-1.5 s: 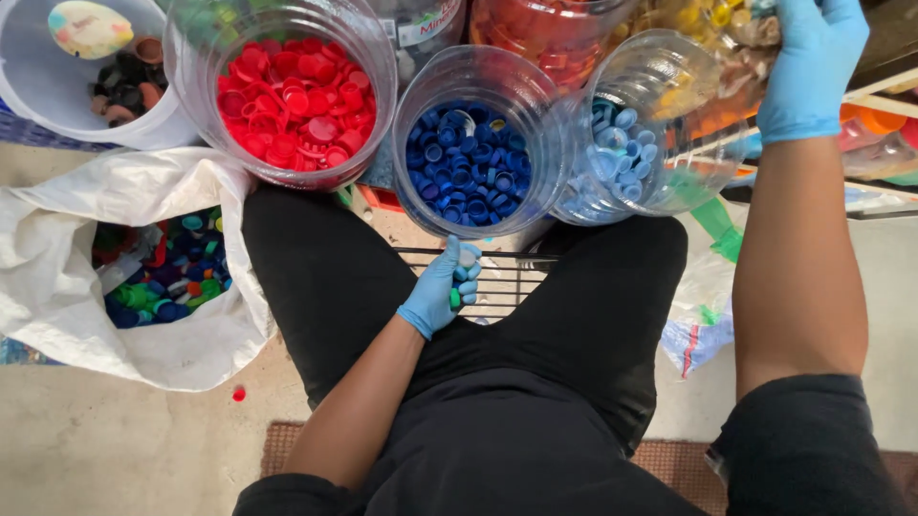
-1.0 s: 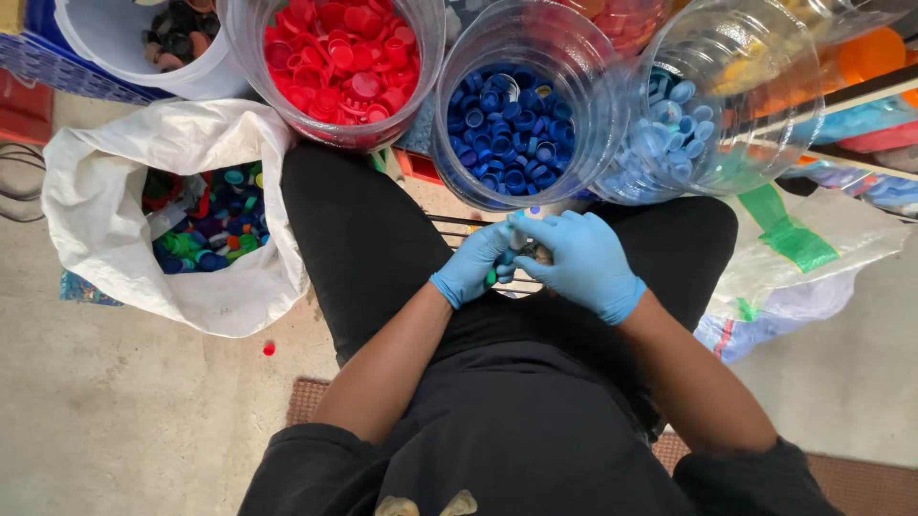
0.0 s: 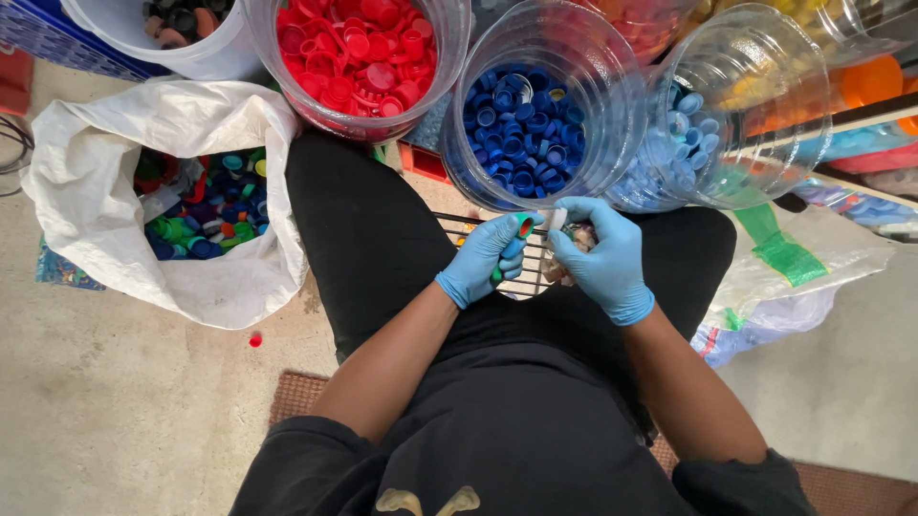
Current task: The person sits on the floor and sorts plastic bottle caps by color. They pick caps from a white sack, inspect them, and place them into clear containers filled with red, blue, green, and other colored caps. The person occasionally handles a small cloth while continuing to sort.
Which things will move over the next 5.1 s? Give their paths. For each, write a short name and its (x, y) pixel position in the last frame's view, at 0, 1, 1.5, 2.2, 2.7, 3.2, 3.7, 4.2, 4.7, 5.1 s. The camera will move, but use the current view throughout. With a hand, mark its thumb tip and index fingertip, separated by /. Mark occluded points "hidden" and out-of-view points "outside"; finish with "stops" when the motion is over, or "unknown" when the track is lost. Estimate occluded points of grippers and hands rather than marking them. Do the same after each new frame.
crumpled brownish cloth: (571, 247) (565, 26) (553, 253) (560, 268) outside (551, 137) (575, 262) (532, 261) (772, 183) (613, 262)
teal-green bottle cap: (524, 224) (508, 223) (523, 244) (543, 237) hidden hidden hidden hidden hidden hidden
light blue bottle cap: hidden hidden hidden hidden hidden hidden (489, 237) (512, 249) hidden hidden
left hand: (523, 209)/(527, 228) (509, 228)/(522, 221) (531, 259)/(537, 229) (529, 251)/(542, 217) (522, 242)/(538, 227) (507, 221)/(520, 222) (498, 205)/(518, 213) (504, 217)/(525, 218) (511, 258)/(532, 220) (529, 243)/(540, 212)
right hand: (548, 227)/(558, 206) (520, 66)/(503, 37) (535, 256)/(537, 242) (532, 252)/(526, 215) outside unknown

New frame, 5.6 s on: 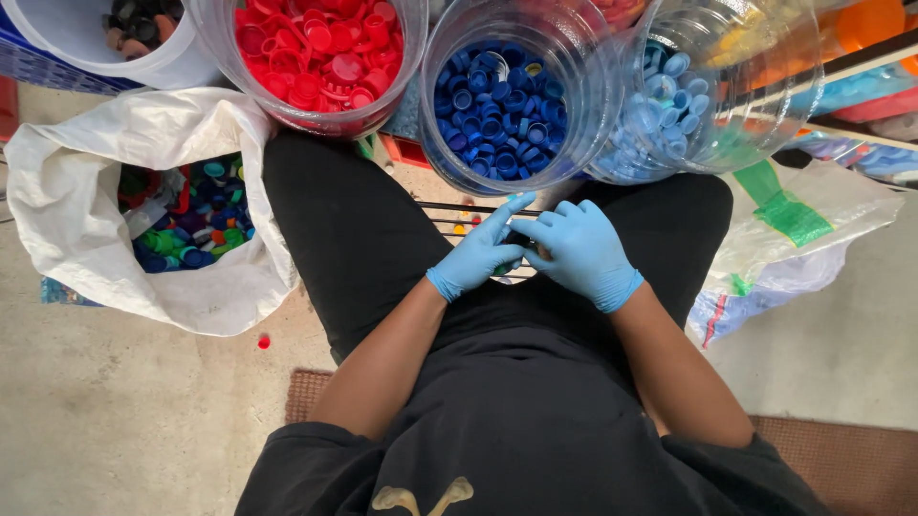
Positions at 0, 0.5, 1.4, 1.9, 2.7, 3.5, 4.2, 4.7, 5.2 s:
crumpled brownish cloth: (541, 252) (560, 258) (340, 82) (545, 295) (511, 253) (492, 260) stops
green bottle cap: (493, 256) (494, 258) (436, 260) (393, 262) outside outside hidden hidden hidden
black bottle cap: (516, 236) (546, 218) hidden hidden hidden hidden hidden hidden hidden
left hand: (520, 255)/(531, 200) (508, 236)/(529, 198) (481, 248)/(489, 228) (401, 200)/(419, 201) outside outside outside outside outside
right hand: (525, 249)/(521, 227) (531, 236)/(531, 201) (265, 36)/outside (498, 285)/(474, 290) (492, 225)/(489, 237) (477, 242)/(464, 208) (487, 237)/(469, 208) (486, 229)/(472, 215) (487, 242)/(464, 222)

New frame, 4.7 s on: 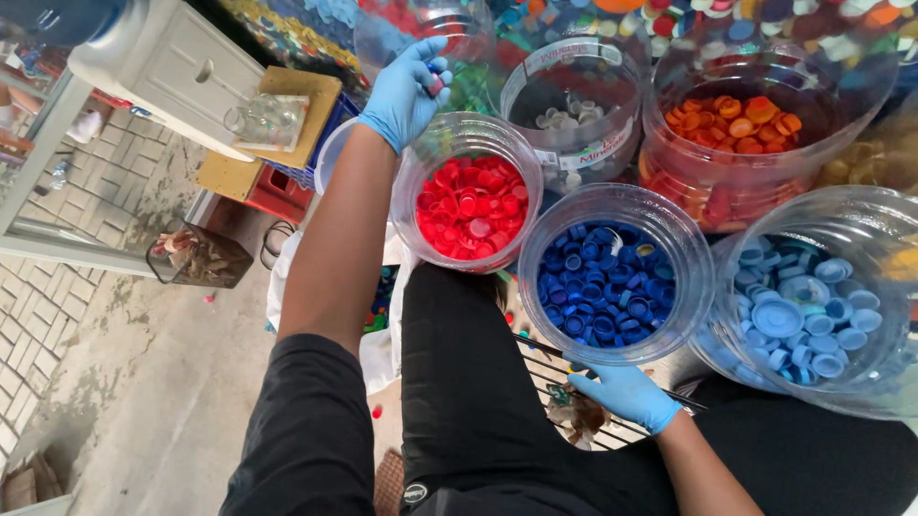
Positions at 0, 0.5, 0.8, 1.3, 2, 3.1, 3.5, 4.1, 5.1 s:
pink bottle cap: (435, 86) (531, 137) (576, 250) (653, 360) (679, 368) (499, 351) (503, 350) (530, 358) (498, 416)
left hand: (433, 88)/(443, 43) (532, 115)/(535, 117) (587, 245)/(573, 233) (615, 313)/(625, 308) (593, 282)/(591, 236) (417, 294)/(395, 275) (420, 290)/(415, 279) (397, 290)/(397, 278) (379, 265)/(377, 258)
right hand: (570, 377)/(564, 360) (560, 390)/(545, 365) (563, 398)/(557, 373) (637, 363)/(643, 339) (687, 373)/(677, 347) (495, 359)/(492, 338) (500, 356)/(498, 337) (530, 363)/(522, 348) (492, 421)/(480, 410)

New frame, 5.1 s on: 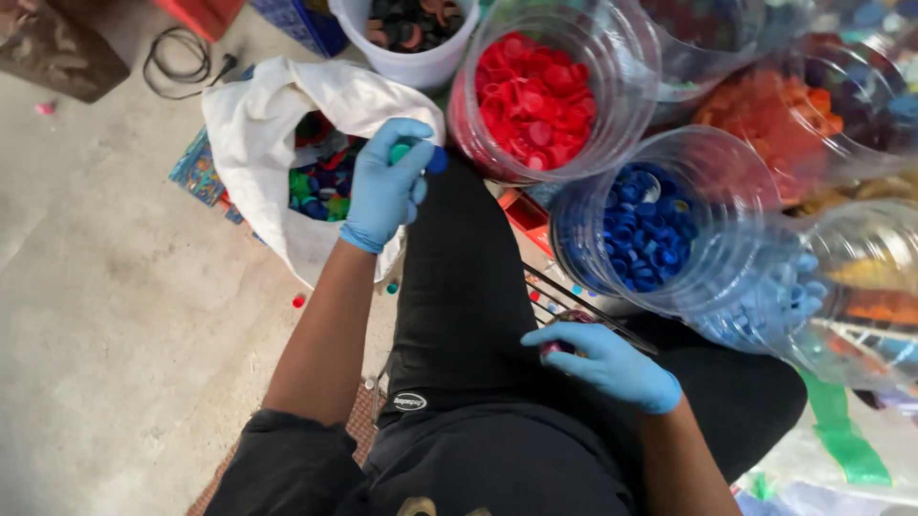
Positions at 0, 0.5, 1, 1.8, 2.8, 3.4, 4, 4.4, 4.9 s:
pink bottle cap: (551, 348) (569, 340) stops
handful of mixed bottle caps: (425, 159) (685, 201) (798, 213) (789, 200) hidden hidden hidden (740, 151) (762, 212)
mint green bottle cap: (400, 152) hidden hidden (799, 177) hidden hidden hidden (788, 129) (731, 217)
white bottle cap: hidden hidden hidden (766, 237) hidden (692, 256) hidden hidden hidden
left hand: (430, 145)/(430, 135) (709, 161)/(716, 174) (834, 167)/(837, 182) (786, 207)/(818, 172) (669, 274)/(664, 269) (695, 253)/(686, 250) unknown
right hand: (546, 352)/(527, 338) (564, 344)/(546, 332) (556, 337)/(535, 328) (561, 336)/(542, 325) (559, 336)/(548, 331) (563, 339)/(551, 332) (565, 338)/(547, 331) (565, 337)/(546, 329) (566, 337)/(553, 332)

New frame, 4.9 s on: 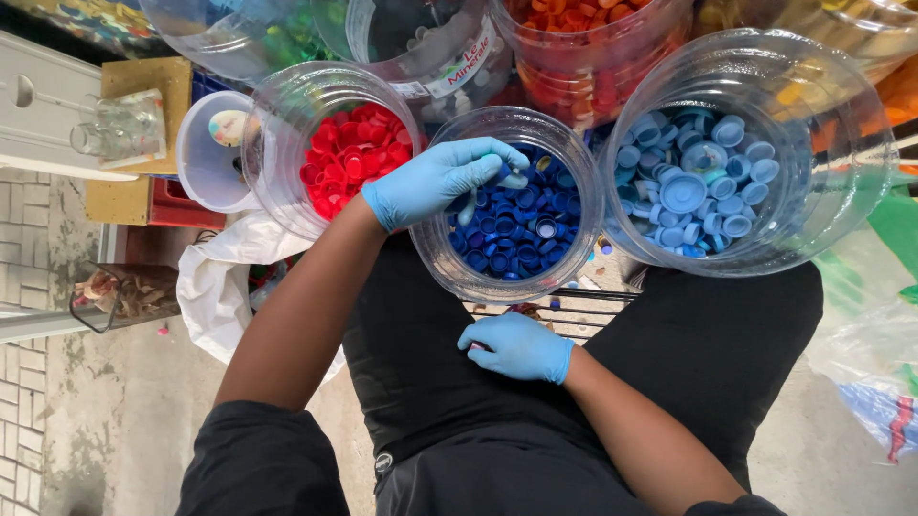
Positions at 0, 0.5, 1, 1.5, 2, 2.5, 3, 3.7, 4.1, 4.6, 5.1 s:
pink bottle cap: (478, 347) (478, 347) (477, 349) (479, 348) (484, 333) (484, 303) (489, 279) (500, 276) (505, 275) (500, 274) hidden
mint green bottle cap: (485, 189) (513, 264) (511, 255) (510, 246) (508, 237) (316, 77) hidden hidden hidden hidden hidden
dark blue bottle cap: hidden hidden hidden hidden hidden hidden hidden hidden (529, 153) (498, 174) (489, 183)
left hand: (504, 159)/(523, 166) (508, 187)/(516, 170) (512, 261)/(506, 255) (500, 268)/(501, 261) (505, 236)/(498, 227) (327, 80)/(330, 85) outside/(278, 17) (536, 135)/(535, 135) (525, 175)/(520, 159) (503, 205)/(487, 188) (504, 205)/(487, 195)
right hand: (468, 352)/(464, 350) (468, 353)/(464, 349) (467, 355)/(465, 352) (467, 355)/(464, 351) (473, 337)/(471, 328) (475, 303)/(463, 293) (485, 280)/(478, 265) (492, 277)/(485, 268) (494, 275)/(490, 266) stops

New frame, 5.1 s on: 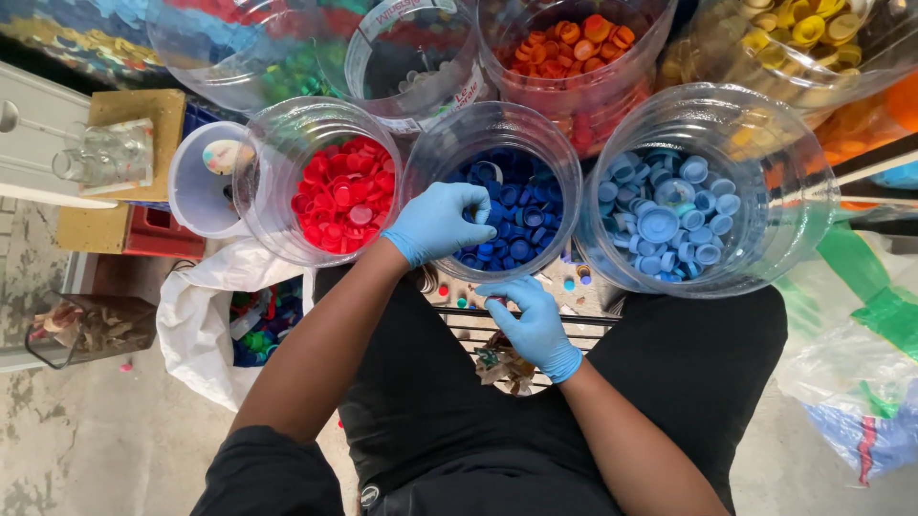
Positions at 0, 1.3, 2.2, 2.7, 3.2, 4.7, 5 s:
golden yellow bottle cap: hidden (487, 206) (333, 70) (404, 69) (651, 15) hidden hidden
left hand: (494, 235)/(478, 225) (496, 225)/(485, 210) (323, 71)/(337, 80) (396, 62)/(395, 76) (644, 3)/(634, 20) (494, 175)/(510, 162) (505, 222)/(543, 188)
right hand: (489, 297)/(480, 289) (495, 290)/(489, 293) (501, 297)/(489, 289) (500, 297)/(488, 288) (498, 300)/(491, 297) (505, 320)/(491, 311) (516, 359)/(502, 353)

